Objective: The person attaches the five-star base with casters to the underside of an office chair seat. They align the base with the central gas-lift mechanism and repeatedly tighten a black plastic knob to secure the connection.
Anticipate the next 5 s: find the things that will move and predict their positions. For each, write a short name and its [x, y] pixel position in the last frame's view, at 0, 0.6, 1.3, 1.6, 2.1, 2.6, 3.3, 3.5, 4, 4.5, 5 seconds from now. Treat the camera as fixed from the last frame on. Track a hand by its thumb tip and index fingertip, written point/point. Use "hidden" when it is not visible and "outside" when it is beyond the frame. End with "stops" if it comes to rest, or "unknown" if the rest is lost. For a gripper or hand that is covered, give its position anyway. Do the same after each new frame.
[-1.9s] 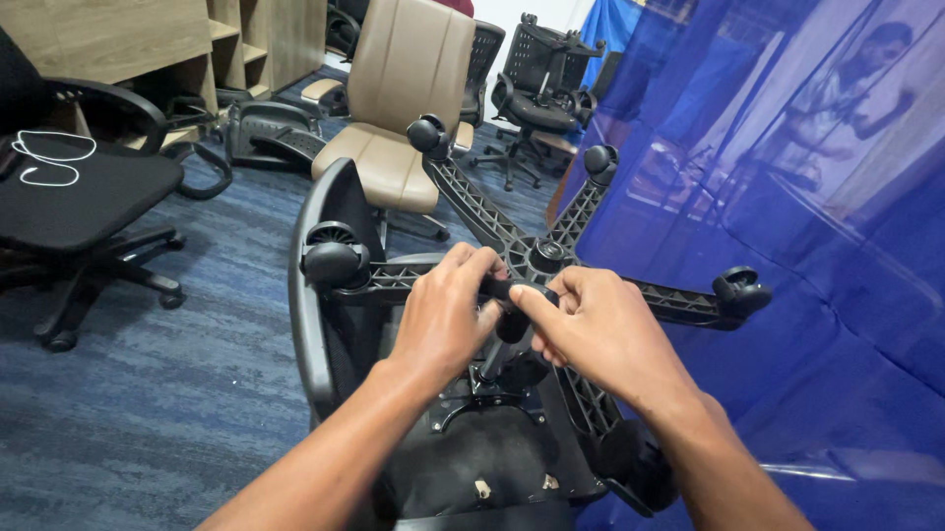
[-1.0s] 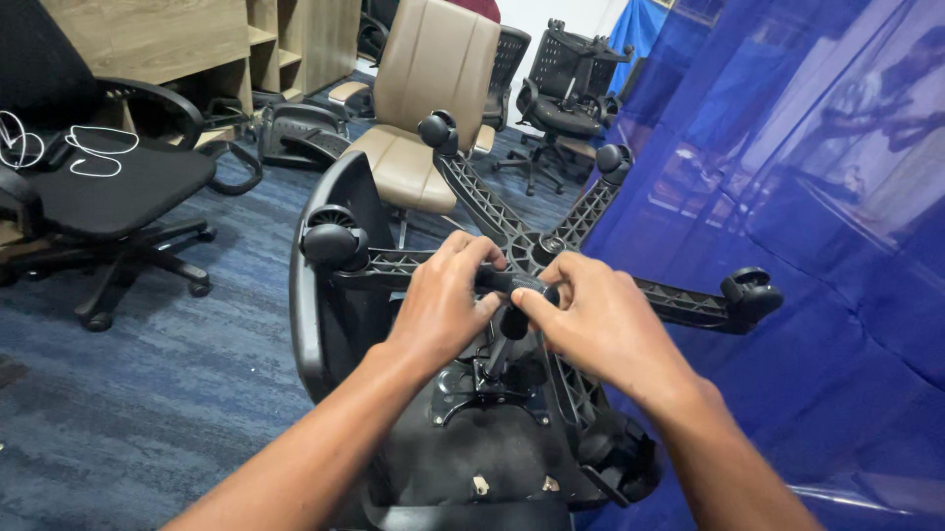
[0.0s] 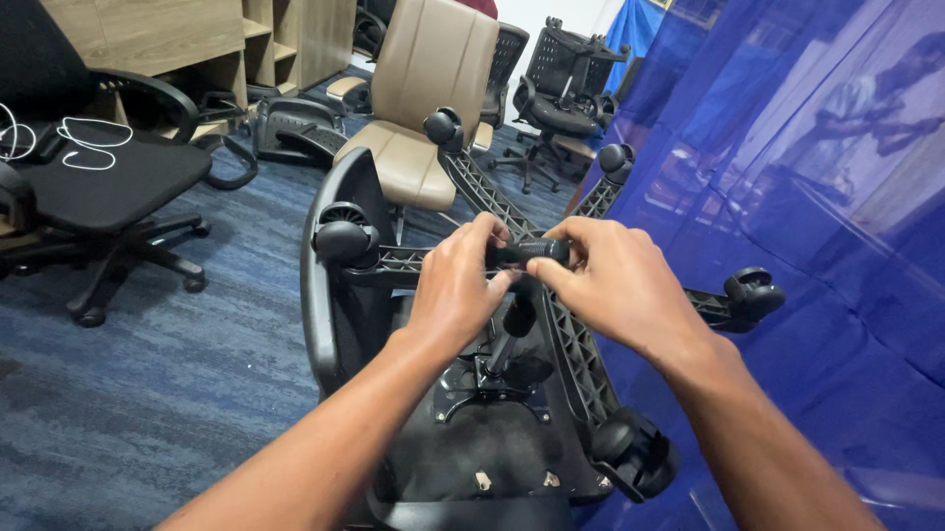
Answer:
black-handled screwdriver: [526, 252] [517, 268] [522, 281] [523, 284] [526, 283] [530, 301] [529, 278] [523, 289] [531, 300] [533, 281] [531, 291]
left hand: [516, 272]/[499, 241] [514, 285]/[513, 243] [512, 299]/[504, 263] [514, 307]/[509, 267] [519, 307]/[512, 265] [512, 315]/[511, 272] [514, 293]/[496, 256] [513, 304]/[506, 267] [510, 311]/[510, 275] [517, 298]/[515, 261] [516, 308]/[513, 272]
right hand: [536, 268]/[555, 252] [532, 273]/[555, 311] [541, 281]/[547, 302] [537, 293]/[552, 323] [541, 291]/[557, 311] [542, 328]/[565, 314] [542, 301]/[559, 292] [540, 297]/[544, 320] [536, 329]/[546, 310] [549, 309]/[574, 292] [534, 308]/[563, 290]

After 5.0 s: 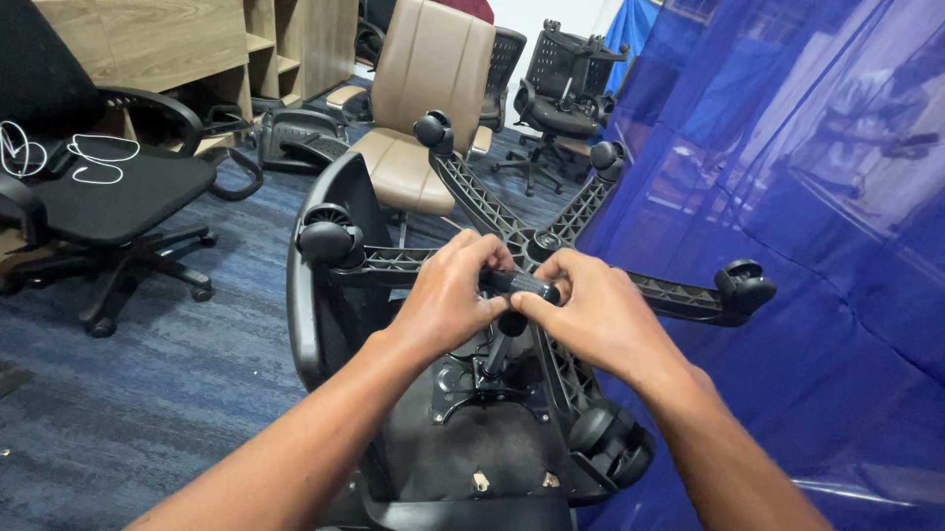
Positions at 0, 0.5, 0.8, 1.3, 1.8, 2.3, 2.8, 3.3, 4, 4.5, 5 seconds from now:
black-handled screwdriver: [520, 285] [518, 288] [508, 289] [508, 282] [502, 275] [499, 269] [495, 271] [495, 263] [507, 261] [513, 260] [520, 266]
left hand: [506, 301]/[501, 266] [502, 303]/[503, 270] [503, 307]/[497, 268] [505, 300]/[501, 259] [509, 297]/[498, 259] [507, 291]/[491, 250] [497, 291]/[494, 260] [500, 288]/[491, 249] stops
right hand: [522, 300]/[551, 283] [530, 306]/[550, 295] [525, 278]/[529, 310] [529, 273]/[526, 312] [526, 277]/[531, 302] [522, 262]/[531, 293] [515, 271]/[529, 285] [519, 261]/[527, 291] [512, 269]/[532, 252] [499, 275]/[530, 246] [516, 287]/[543, 261]

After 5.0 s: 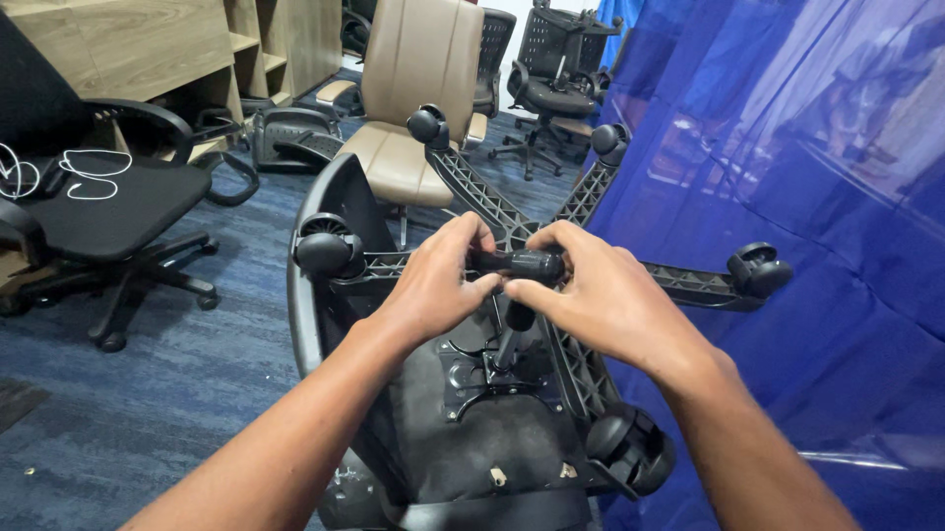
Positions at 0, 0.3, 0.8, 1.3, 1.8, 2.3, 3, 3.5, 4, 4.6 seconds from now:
black-handled screwdriver: [520, 264] [504, 267] [509, 270] [505, 277] [510, 274] [506, 270] [498, 269] [510, 263] [505, 265] [499, 258]
left hand: [497, 281]/[482, 250] [498, 284]/[490, 252] [495, 286]/[491, 256] [500, 293]/[485, 257] [505, 301]/[496, 252] [499, 292]/[491, 258] [497, 289]/[487, 247] [500, 283]/[493, 251] [496, 286]/[490, 252] [499, 275]/[485, 242]
right hand: [516, 287]/[544, 258] [515, 246]/[522, 302] [528, 245]/[528, 307] [522, 249]/[516, 313] [527, 254]/[528, 313] [519, 252]/[527, 305] [517, 257]/[525, 301] [520, 238]/[520, 300] [517, 246]/[522, 304] [510, 246]/[525, 296]

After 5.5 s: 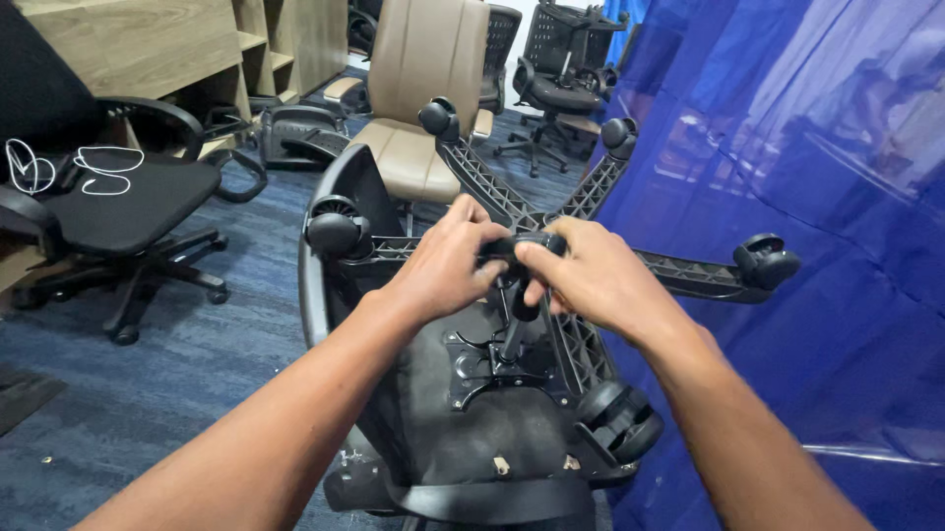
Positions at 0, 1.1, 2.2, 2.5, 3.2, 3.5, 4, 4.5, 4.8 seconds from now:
left hand: [501, 269]/[507, 230] [515, 280]/[506, 237] [518, 276]/[503, 232] [514, 266]/[506, 236] [504, 268]/[506, 238] [507, 266]/[497, 230] [511, 271]/[498, 234] [511, 272]/[507, 227] [503, 259]/[484, 219]
right hand: [532, 255]/[543, 271] [534, 226]/[539, 283] [538, 235]/[547, 279] [517, 249]/[547, 223] [534, 256]/[545, 272] [530, 234]/[522, 271] [540, 231]/[535, 286] [542, 207]/[541, 272] [524, 240]/[529, 211]

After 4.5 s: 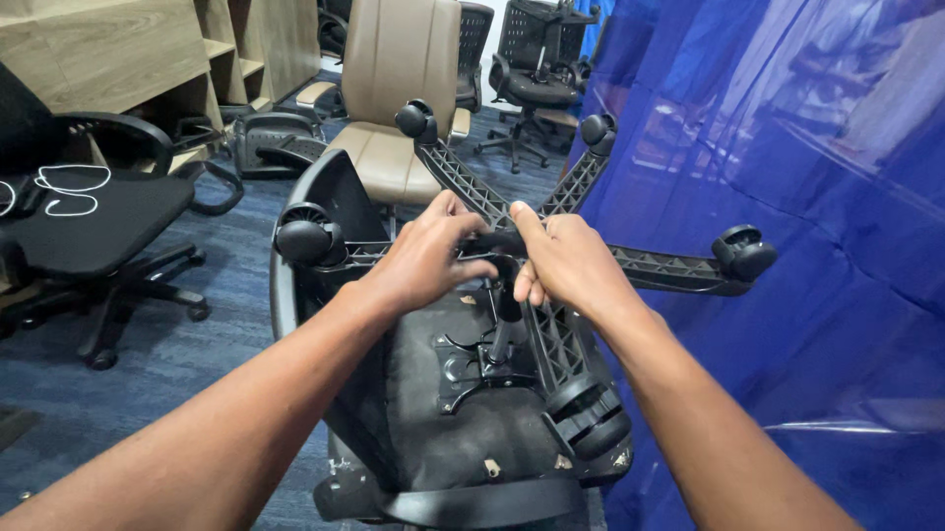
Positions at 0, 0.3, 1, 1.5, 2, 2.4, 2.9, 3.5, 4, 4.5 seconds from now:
black-handled screwdriver: [499, 240] [503, 233] [479, 250] [499, 244] [503, 249] [482, 244] [471, 260] [485, 253] [657, 198] [652, 209]
black office chair with five-star caster base: [505, 224] [505, 224] [505, 224] [505, 224] [505, 224] [505, 224] [505, 224] [505, 224] [584, 234] [590, 229]
left hand: [488, 274]/[482, 229] [480, 262]/[458, 222] [486, 285]/[478, 230] [482, 275]/[474, 238] [481, 273]/[475, 238] [475, 270]/[459, 232] [470, 282]/[471, 240] [482, 273]/[476, 241] [564, 334]/[488, 259] [536, 342]/[505, 303]
right hand: [515, 207]/[518, 272] [497, 242]/[501, 212] [495, 240]/[504, 279] [511, 255]/[519, 265] [510, 268]/[512, 246] [496, 242]/[504, 276] [481, 259]/[489, 294] [507, 238]/[501, 273] [686, 178]/[674, 202] [687, 206]/[669, 200]

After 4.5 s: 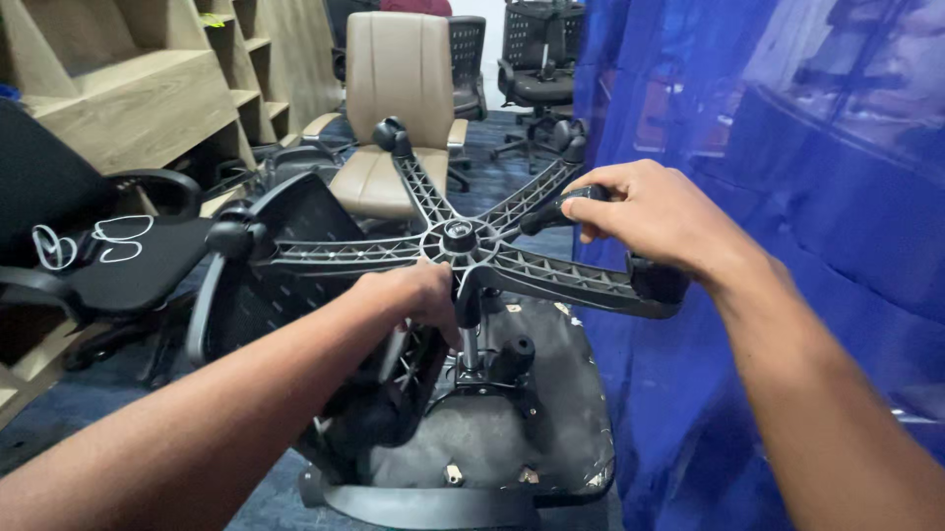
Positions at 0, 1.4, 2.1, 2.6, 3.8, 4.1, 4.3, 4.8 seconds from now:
black-handled screwdriver: [549, 214] [536, 207] [534, 236] [542, 238] [544, 244] [550, 223] [537, 227] [538, 234]
black office chair with five-star caster base: [458, 239] [486, 239] [488, 248] stops
left hand: [457, 352]/[447, 312] [498, 239]/[489, 216] [518, 250]/[527, 218] [524, 250]/[528, 224] [524, 261]/[522, 226] [528, 245]/[518, 216] [527, 249]/[525, 217] [524, 253]/[527, 211]
right hand: [578, 210]/[573, 204] [549, 205]/[548, 193] [556, 215]/[545, 261] [557, 221]/[547, 257] [558, 217]/[544, 260] [543, 230]/[559, 200] [559, 215]/[551, 237] [554, 239]/[552, 254]

